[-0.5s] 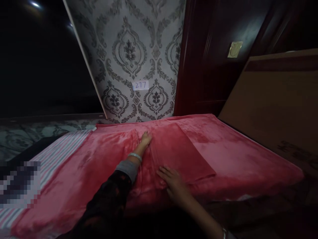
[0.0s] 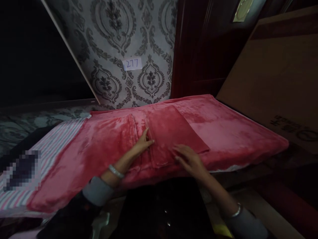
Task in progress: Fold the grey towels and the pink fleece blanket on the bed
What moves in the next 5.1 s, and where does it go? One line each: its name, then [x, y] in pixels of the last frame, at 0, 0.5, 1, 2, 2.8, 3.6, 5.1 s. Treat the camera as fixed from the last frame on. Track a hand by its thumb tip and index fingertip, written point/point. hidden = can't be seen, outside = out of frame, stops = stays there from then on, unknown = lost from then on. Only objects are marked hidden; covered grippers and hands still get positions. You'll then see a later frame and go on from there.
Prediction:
left hand: [155, 141]/[149, 128] [159, 157]/[163, 147] [156, 150]/[160, 141] [151, 155]/[157, 151] [151, 160]/[157, 156] [148, 122]/[145, 114] [133, 118]/[132, 115]
right hand: [177, 157]/[172, 149] [187, 151]/[182, 145] [186, 149]/[180, 143] [188, 155]/[179, 144] [178, 150]/[173, 148] [161, 156]/[150, 152] [154, 164]/[149, 152]

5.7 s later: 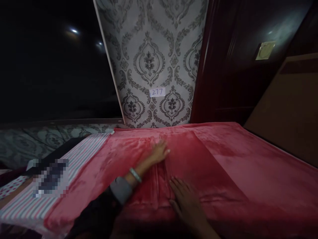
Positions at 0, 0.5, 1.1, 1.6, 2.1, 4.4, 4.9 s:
pink fleece blanket: [161, 169] [161, 169] [163, 169] [144, 170] [131, 165] [165, 171] [167, 156]
left hand: [167, 152]/[167, 143] [181, 211]/[184, 188] [179, 206]/[179, 194] [170, 208]/[168, 194] [109, 221]/[117, 223] [126, 155]/[128, 159] [127, 150]/[126, 144]
right hand: [173, 198]/[169, 183] [211, 197]/[202, 184] [225, 172]/[219, 169] [147, 139]/[149, 134] [107, 179]/[106, 177] unknown

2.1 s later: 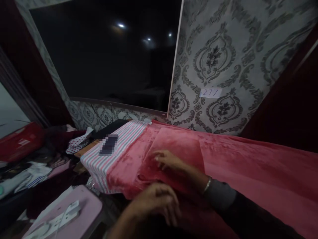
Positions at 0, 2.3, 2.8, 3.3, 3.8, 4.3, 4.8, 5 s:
pink fleece blanket: [174, 156] [206, 175] [216, 160] [207, 170] [207, 168] [204, 173] stops
left hand: [173, 198]/[176, 203] [172, 145]/[171, 149] [184, 141]/[179, 135] [172, 169]/[164, 154] [163, 165]/[167, 159] [165, 153]/[165, 146] [190, 147]/[185, 139] [189, 148]/[184, 140]

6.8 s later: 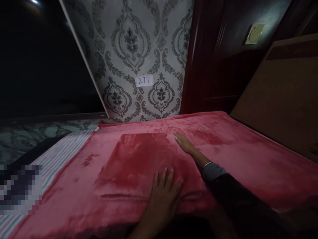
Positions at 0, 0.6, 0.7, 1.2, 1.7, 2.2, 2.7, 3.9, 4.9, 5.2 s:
pink fleece blanket: [151, 164] [151, 164] [151, 164] [151, 164] [151, 164] [151, 164] [151, 164] [153, 167] [157, 173] [157, 172]
left hand: [177, 196]/[182, 179] [155, 190]/[155, 171] [155, 194]/[156, 174] [154, 200]/[153, 182] [133, 187]/[132, 170] [130, 184]/[130, 169] [143, 176]/[141, 159] [109, 190]/[117, 175] [131, 136]/[128, 141] [129, 141]/[128, 143]
right hand: [174, 137]/[172, 134] [145, 146]/[144, 138] [145, 148]/[145, 139] [146, 147]/[146, 139] [123, 153]/[123, 144] [125, 150]/[124, 140] [173, 170]/[175, 154] [196, 192]/[185, 172] unknown

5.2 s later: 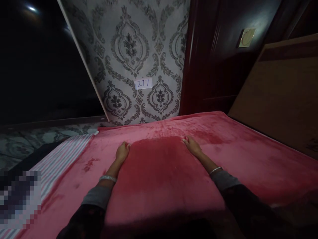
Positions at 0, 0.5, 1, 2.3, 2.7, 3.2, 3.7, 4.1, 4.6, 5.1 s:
left hand: [130, 144]/[129, 147] [147, 139]/[145, 133] [156, 148]/[153, 141] [135, 146]/[130, 140] [148, 184]/[146, 166] [147, 183]/[145, 166] [132, 203]/[130, 181] [162, 205]/[162, 181] [167, 211]/[170, 189] [178, 159]/[179, 147]
right hand: [182, 139]/[182, 140] [170, 134]/[172, 129] [167, 143]/[169, 139] [179, 142]/[182, 136] [180, 180]/[180, 162] [179, 179]/[181, 163] [204, 188]/[199, 171] [183, 187]/[177, 170] [177, 193]/[172, 179] [167, 190]/[164, 170]

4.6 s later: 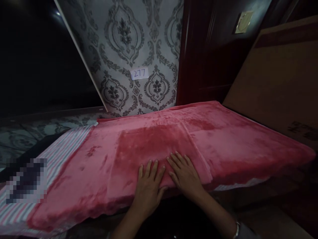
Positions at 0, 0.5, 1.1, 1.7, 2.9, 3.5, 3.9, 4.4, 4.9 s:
left hand: [162, 185]/[164, 167] [172, 142]/[173, 133] [176, 133]/[175, 126] [177, 133]/[176, 125] [157, 137]/[159, 129] [141, 137]/[143, 132] [140, 136]/[141, 130] [184, 135]/[183, 127] [185, 133]/[183, 126]
right hand: [170, 171]/[166, 160] [162, 168]/[160, 152] [165, 173]/[161, 158] [170, 173]/[163, 160] [144, 193]/[135, 173] [125, 189]/[118, 170] [138, 220]/[121, 200] [171, 165]/[168, 149] [173, 175]/[171, 156]

